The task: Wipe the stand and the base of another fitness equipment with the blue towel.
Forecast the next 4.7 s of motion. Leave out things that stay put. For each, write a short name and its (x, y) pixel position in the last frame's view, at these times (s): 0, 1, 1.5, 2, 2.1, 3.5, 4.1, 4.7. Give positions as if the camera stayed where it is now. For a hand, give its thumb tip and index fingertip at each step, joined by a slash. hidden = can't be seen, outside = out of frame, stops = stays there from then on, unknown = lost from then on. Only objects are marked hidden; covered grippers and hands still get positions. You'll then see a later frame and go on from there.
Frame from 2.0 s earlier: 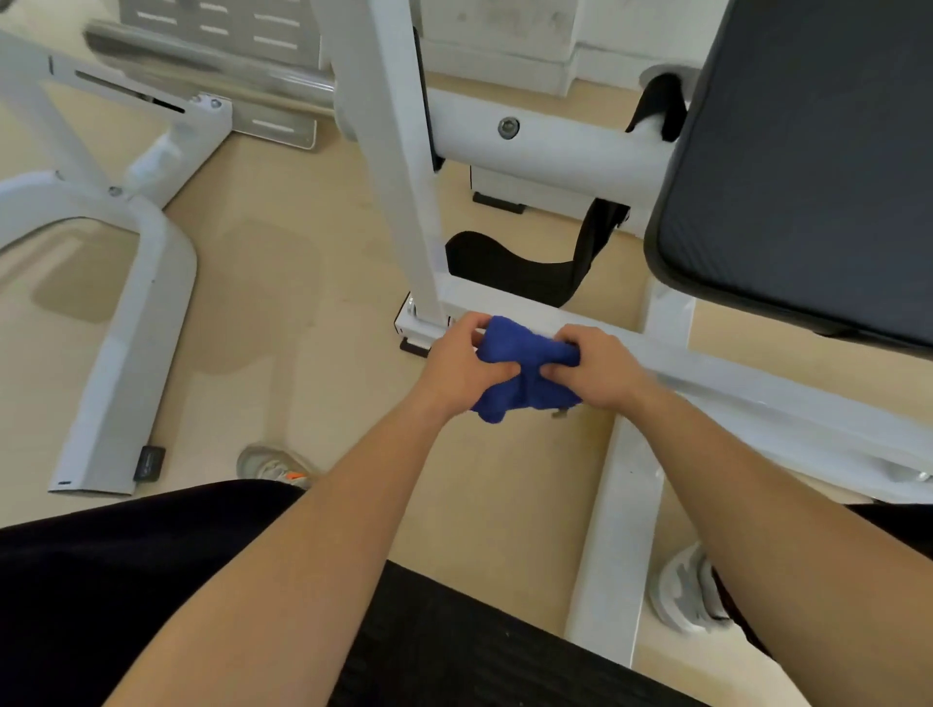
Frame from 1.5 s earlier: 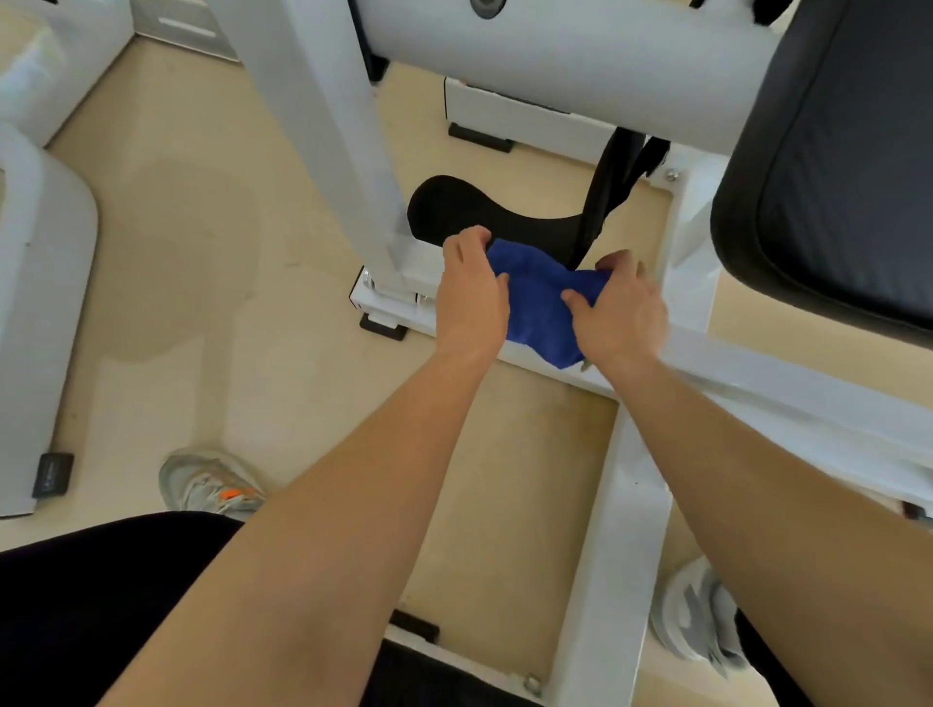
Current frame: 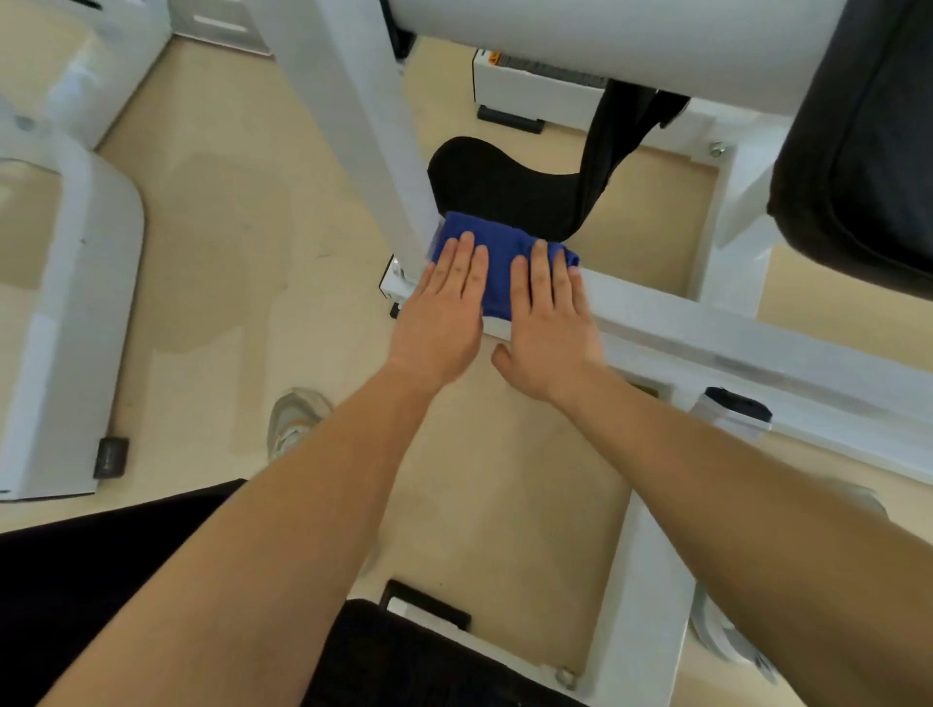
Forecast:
blue towel: (500, 262) (728, 348) (695, 322) (912, 397) (905, 398) outside outside outside
left hand: (471, 303)/(472, 247) (665, 384)/(701, 323) (663, 372)/(688, 309) (892, 448)/(916, 386) (861, 435)/(896, 379) (907, 456)/outside outside outside
right hand: (497, 338)/(526, 255) (737, 411)/(771, 340) (691, 380)/(724, 318) (913, 461)/outside (894, 460)/outside outside outside outside

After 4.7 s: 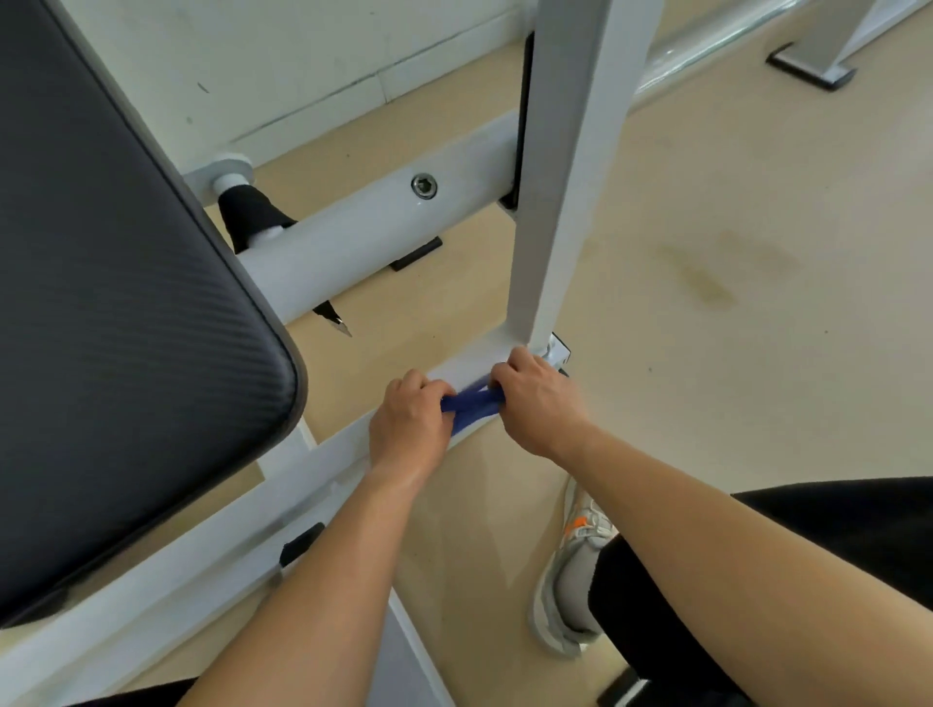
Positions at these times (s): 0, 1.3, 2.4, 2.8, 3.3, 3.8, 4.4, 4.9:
blue towel: (472, 404) (398, 211) (348, 206) (376, 188) (427, 194) (444, 186) (414, 190) (406, 198)
left hand: (442, 407)/(447, 398) (356, 175)/(348, 177) (366, 252)/(304, 180) (375, 249)/(337, 164) (387, 206)/(400, 140) (414, 203)/(442, 132) (383, 249)/(374, 151) (383, 250)/(353, 171)
right hand: (510, 397)/(498, 385) (427, 197)/(410, 156) (370, 195)/(360, 183) (416, 228)/(409, 171) (436, 263)/(454, 194) (440, 260)/(466, 190) (429, 279)/(439, 209) (436, 238)/(434, 178)

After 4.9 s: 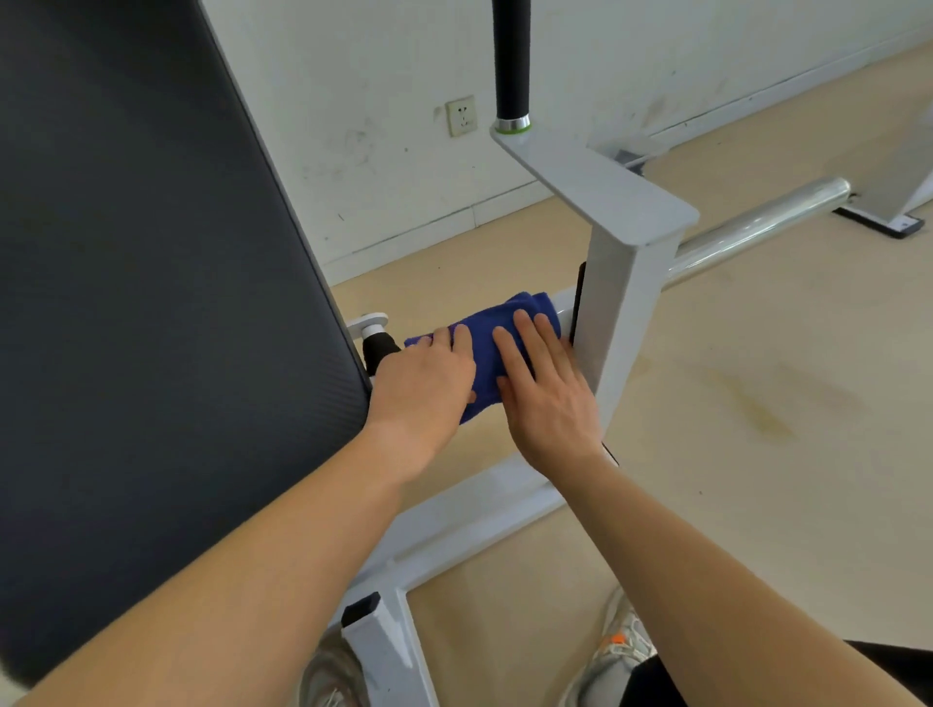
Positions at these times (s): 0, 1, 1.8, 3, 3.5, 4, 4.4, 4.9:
blue towel: (487, 347) (461, 357) (493, 396) (652, 233) (570, 173) (552, 162) (643, 223) (569, 182)
left hand: (466, 383)/(453, 328) (438, 366)/(432, 352) (473, 433)/(454, 413) (613, 192)/(559, 159) (541, 144)/(516, 154) (521, 133)/(511, 153) (605, 204)/(538, 187) (537, 146)/(503, 156)
right hand: (505, 376)/(508, 333) (470, 381)/(476, 321) (529, 406)/(533, 387) (647, 184)/(638, 224) (562, 132)/(562, 170) (544, 123)/(552, 157) (638, 185)/(622, 211) (558, 135)/(562, 170)

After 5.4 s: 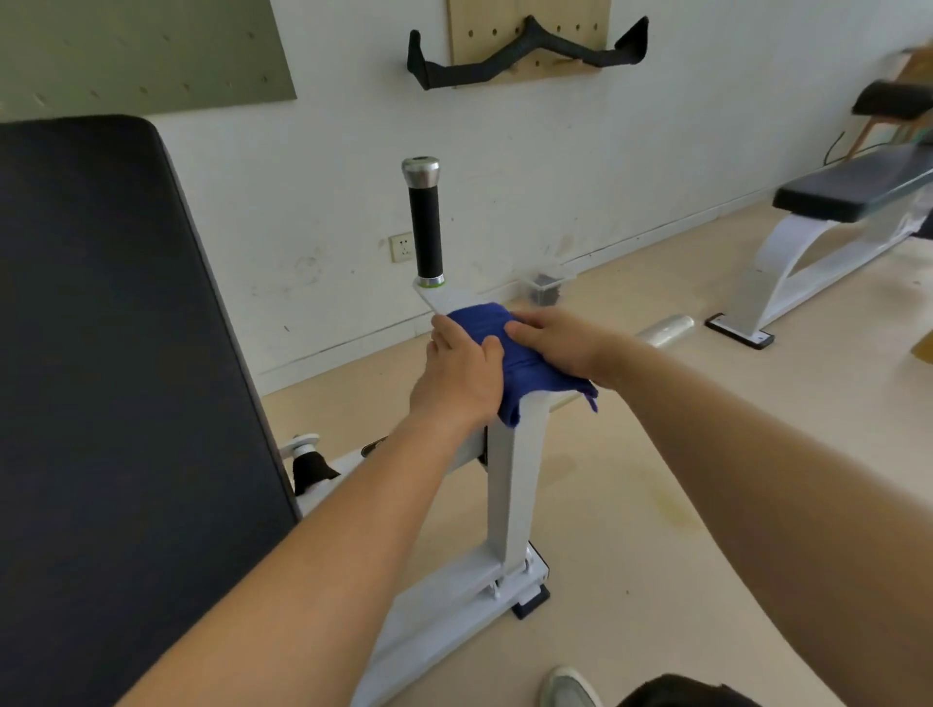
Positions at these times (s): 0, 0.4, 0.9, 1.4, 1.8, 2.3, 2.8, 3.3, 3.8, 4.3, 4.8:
blue towel: (518, 360) (537, 389) (532, 423) (522, 404) (529, 415) (521, 435) (521, 443) (519, 464) (520, 482) (522, 468) (513, 487)
left hand: (483, 338)/(444, 324) (525, 408)/(483, 352) (518, 436)/(497, 381) (514, 419)/(493, 372) (513, 402)/(506, 366) (510, 438)/(481, 391) (514, 450)/(479, 398) (524, 476)/(492, 435) (519, 476)/(489, 486) (513, 472)/(507, 456) (515, 490)/(505, 480)
right hand: (508, 323)/(496, 340) (566, 381)/(558, 341) (553, 439)/(544, 390) (549, 400)/(526, 411) (551, 385)/(534, 393) (544, 430)/(529, 444) (543, 434)/(526, 437) (537, 461)/(522, 465) (539, 459)/(521, 455) (543, 442)/(521, 443) (536, 478)/(518, 492)

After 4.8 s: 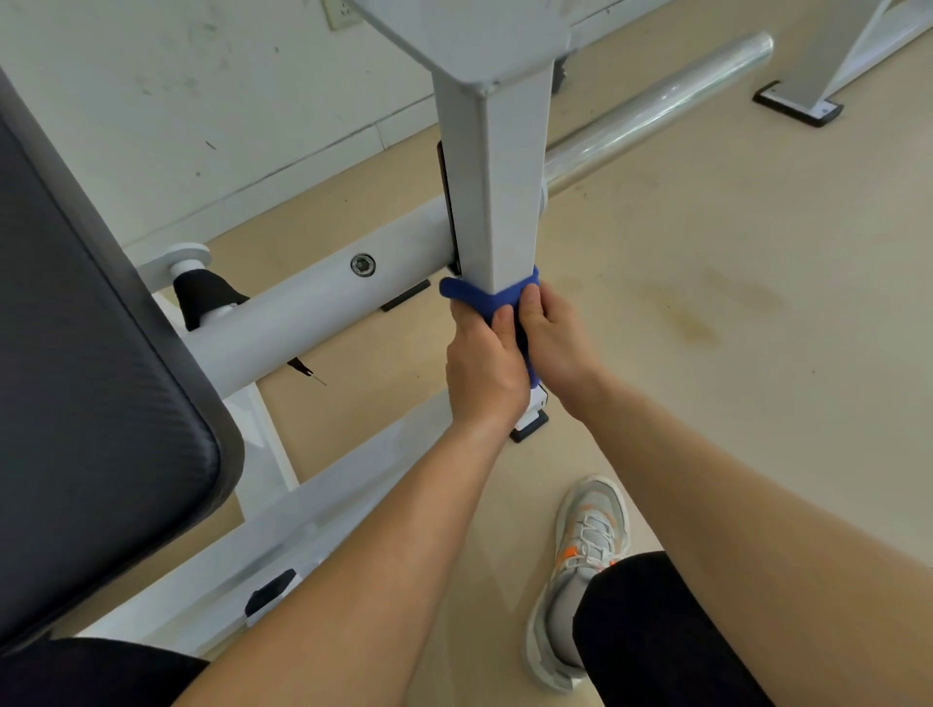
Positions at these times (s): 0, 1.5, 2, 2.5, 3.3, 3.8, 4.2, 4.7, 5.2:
blue towel: (496, 303) (501, 360) (500, 367) (506, 396) (507, 402) (508, 401) (508, 414) (476, 495) (455, 453)
left hand: (498, 305)/(485, 295) (495, 359)/(484, 353) (502, 370)/(477, 364) (496, 398)/(485, 412) (489, 421)/(497, 429) (494, 397)/(506, 429) (496, 419)/(502, 432) (454, 504)/(458, 509) (445, 474)/(438, 457)
right hand: (526, 288)/(502, 308) (522, 352)/(511, 332) (526, 365)/(511, 370) (513, 376)/(511, 366) (523, 387)/(518, 379) (516, 381)/(526, 383) (527, 403)/(531, 394) (487, 474)/(502, 478) (473, 456)/(463, 436)

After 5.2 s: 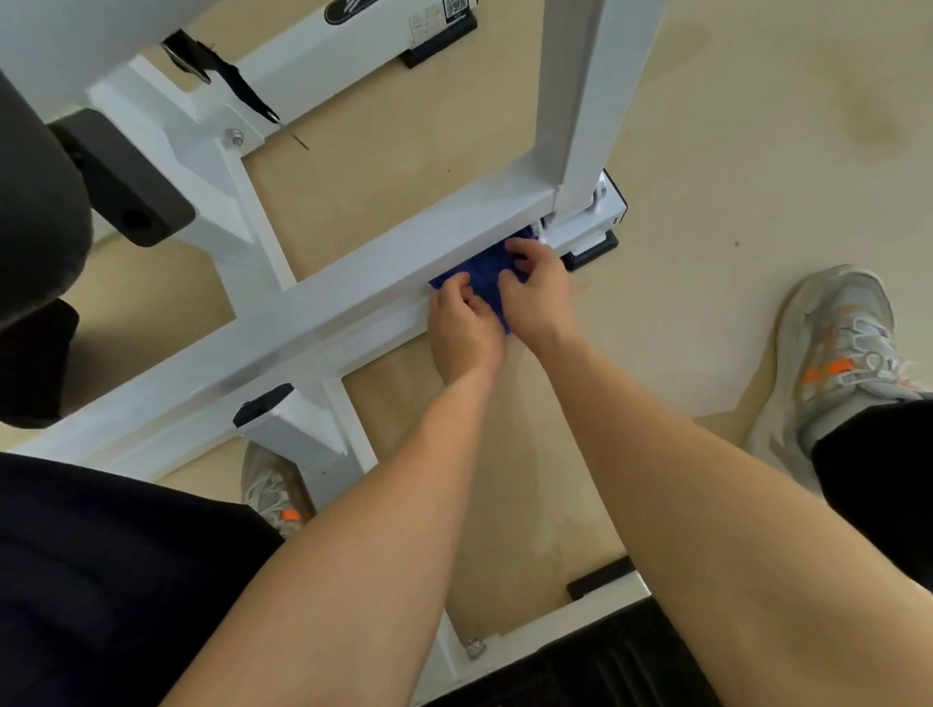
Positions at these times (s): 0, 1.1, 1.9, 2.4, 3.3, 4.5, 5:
blue towel: (488, 274) (473, 289) (482, 287) (364, 348) (412, 326) (295, 495) (289, 446)
left hand: (472, 299)/(465, 278) (467, 333)/(445, 286) (473, 339)/(459, 291) (371, 378)/(345, 340) (400, 363)/(396, 329) (259, 502)/(236, 495) (240, 445)/(231, 437)
right hand: (511, 280)/(501, 254) (504, 323)/(492, 262) (531, 306)/(510, 256) (403, 373)/(374, 328) (456, 333)/(429, 293) (332, 488)/(333, 455) (317, 405)/(326, 398)

